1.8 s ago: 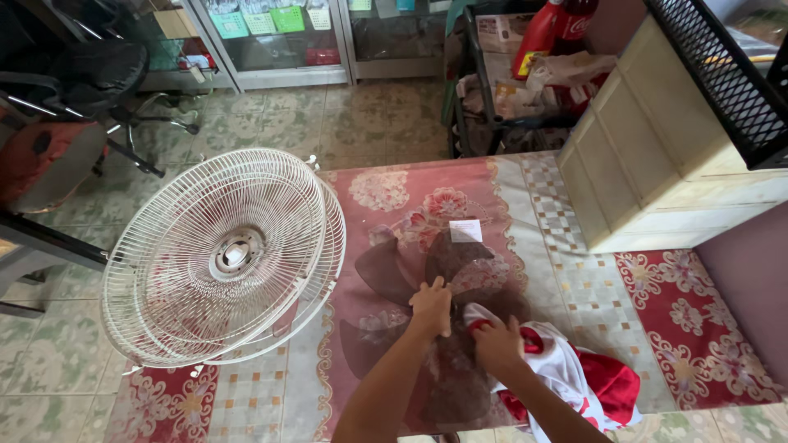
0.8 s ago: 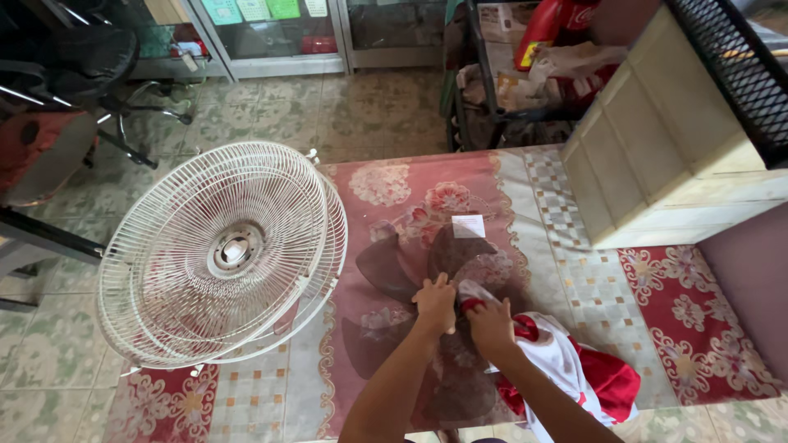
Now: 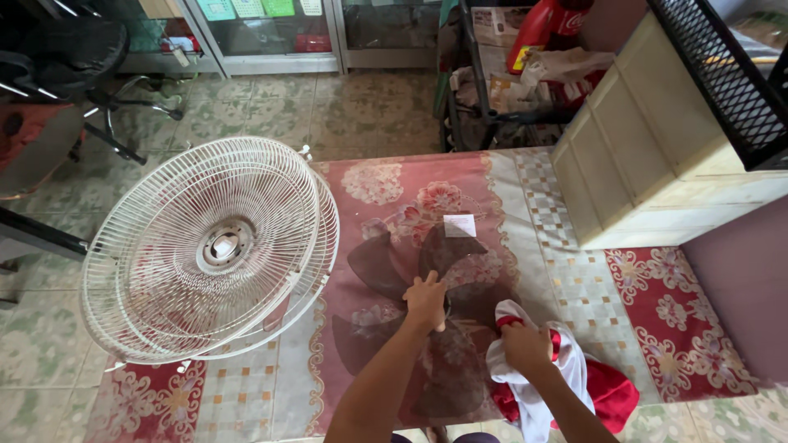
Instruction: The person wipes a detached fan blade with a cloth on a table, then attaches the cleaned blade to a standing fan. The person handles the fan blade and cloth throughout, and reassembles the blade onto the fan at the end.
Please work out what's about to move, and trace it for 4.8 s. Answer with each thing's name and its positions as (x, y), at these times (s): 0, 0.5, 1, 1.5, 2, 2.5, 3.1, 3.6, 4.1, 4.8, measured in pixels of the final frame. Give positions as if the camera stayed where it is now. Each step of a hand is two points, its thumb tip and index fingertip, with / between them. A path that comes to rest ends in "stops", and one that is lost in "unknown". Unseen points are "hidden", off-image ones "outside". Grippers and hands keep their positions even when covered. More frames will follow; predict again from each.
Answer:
red and white cloth: (554, 378) (551, 370) (556, 364) (549, 373) (551, 371) (545, 369) stops
left hand: (438, 328)/(442, 292) (440, 332)/(446, 279) (443, 330)/(414, 276) (424, 296)/(437, 276) (438, 326)/(439, 278) stops
right hand: (511, 339)/(507, 332) (538, 300)/(535, 289) (575, 298)/(568, 279) (537, 281)/(538, 279) (462, 312)/(457, 304) (464, 313)/(459, 309) (470, 325)/(461, 317) (476, 325)/(477, 321) (465, 317)/(466, 296) (504, 316)/(507, 305)

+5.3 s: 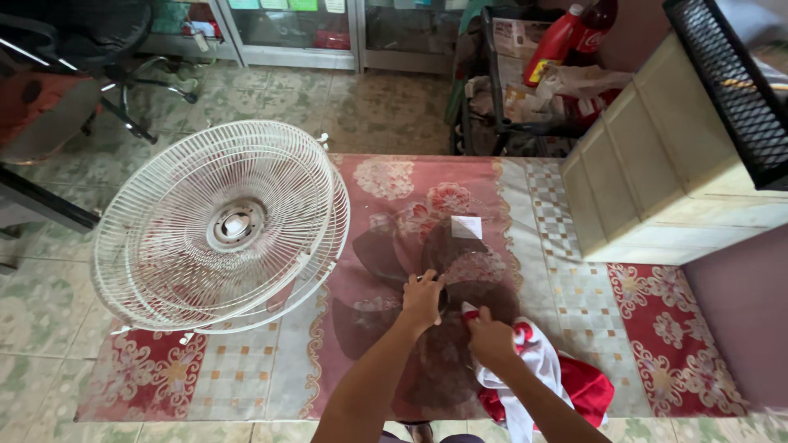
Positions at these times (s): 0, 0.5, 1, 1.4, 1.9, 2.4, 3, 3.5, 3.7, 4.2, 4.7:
right hand: (472, 333)/(471, 323) (472, 333)/(469, 324) (464, 313)/(459, 306) (475, 303)/(470, 297) (501, 311)/(499, 300) (505, 329)/(505, 313) (475, 326)/(470, 314) (463, 319)/(459, 310) (463, 314)/(459, 310) (463, 315)/(459, 310) (462, 309)/(457, 300)

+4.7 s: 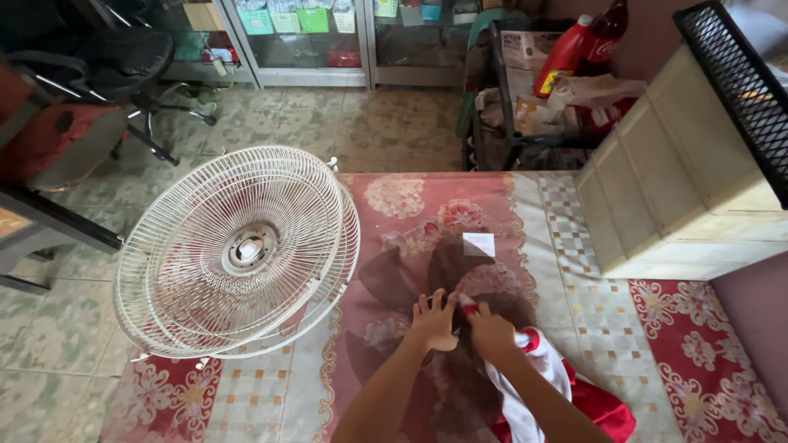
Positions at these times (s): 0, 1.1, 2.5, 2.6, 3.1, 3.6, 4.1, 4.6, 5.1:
red and white cloth: (553, 388) (555, 403) (562, 412) (562, 414) (559, 415) (557, 407) (554, 399) stops
right hand: (477, 330)/(472, 319) (498, 343)/(497, 340) (538, 355)/(532, 345) (536, 356)/(529, 346) (523, 346)/(517, 337) (519, 348)/(512, 336) (510, 342)/(505, 335) (499, 340)/(495, 329) (492, 331)/(486, 332)

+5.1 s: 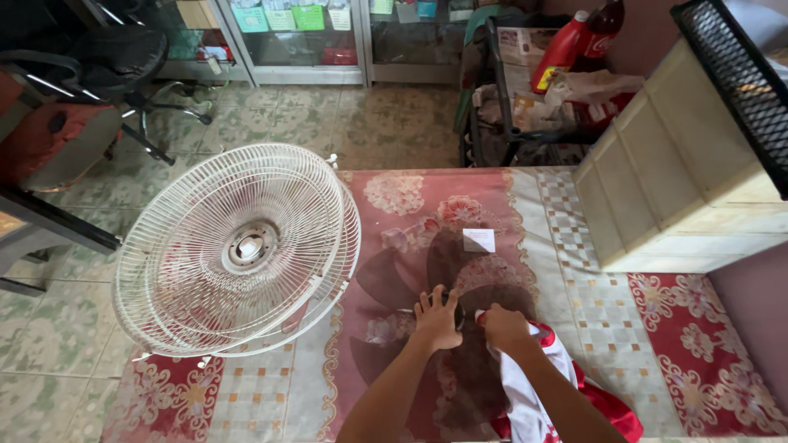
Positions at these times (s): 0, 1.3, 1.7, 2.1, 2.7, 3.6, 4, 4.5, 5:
dark translucent fan blade: (446, 316) (440, 314) (439, 315) (440, 315) (441, 314) (441, 314) (441, 313) (451, 291) (445, 260)
red and white cloth: (555, 388) (554, 390) (560, 400) (559, 391) (560, 393) (555, 387) (554, 399) stops
left hand: (456, 337)/(455, 291) (462, 331)/(443, 289) (444, 335)/(457, 300) (447, 342)/(448, 288) (446, 339)/(448, 294) (446, 339)/(447, 296) (445, 339)/(447, 292) (460, 310)/(454, 278) (427, 250)/(436, 247)
right hand: (490, 327)/(485, 327) (583, 306)/(564, 302) (557, 306)/(560, 306) (477, 327)/(469, 312) (478, 343)/(472, 333) (499, 344)/(495, 334) (511, 327)/(515, 313) (569, 305)/(572, 305) (547, 301)/(550, 303)

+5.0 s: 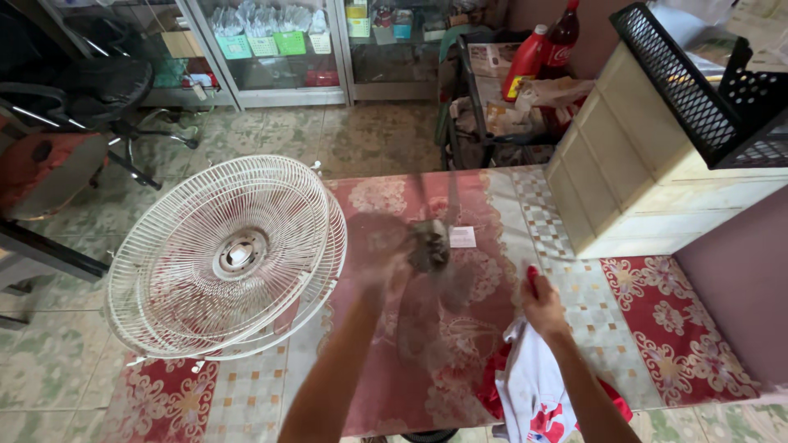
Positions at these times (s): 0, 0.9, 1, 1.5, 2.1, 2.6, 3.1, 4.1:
dark translucent fan blade: (427, 247) (433, 285) stops
red and white cloth: (539, 378) (540, 370) (540, 372) (540, 372) (541, 362) stops
left hand: (410, 238)/(419, 236) (430, 316)/(426, 331) (437, 325)/(441, 332) (454, 316)/(428, 281) (442, 314)/(433, 275) stops
right hand: (524, 282)/(528, 284) (498, 294)/(504, 291) (496, 298)/(499, 292) (500, 298)/(495, 293) (476, 321)/(465, 310) (472, 318)/(465, 309) (479, 321)/(472, 313) (479, 315)/(474, 306)

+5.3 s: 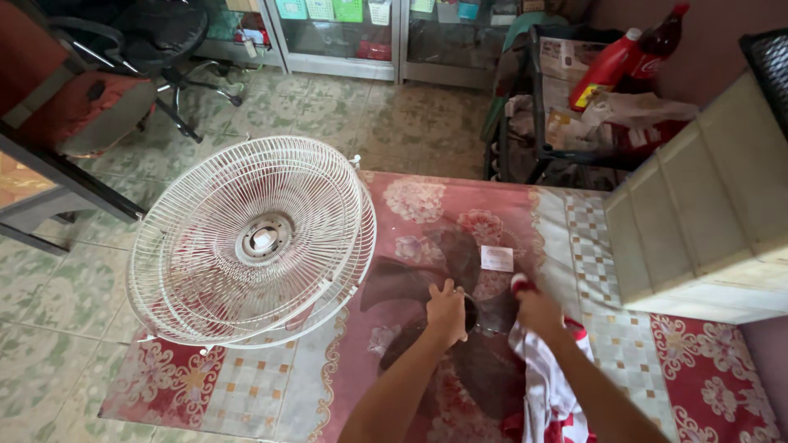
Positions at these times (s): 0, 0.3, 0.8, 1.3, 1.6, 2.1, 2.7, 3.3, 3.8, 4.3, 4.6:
red and white cloth: (547, 377) (551, 371) (546, 367) (546, 369) (562, 384) (563, 391) (563, 399) (567, 407) (570, 407) stops
right hand: (523, 308)/(516, 301) (524, 296)/(517, 287) (520, 295)/(517, 288) (519, 291)/(517, 283) (520, 329)/(517, 305) (520, 327)/(517, 315) (528, 324)/(528, 314) (521, 346)/(519, 336) (512, 353)/(519, 344) (502, 353)/(508, 350) (511, 346)/(519, 341)

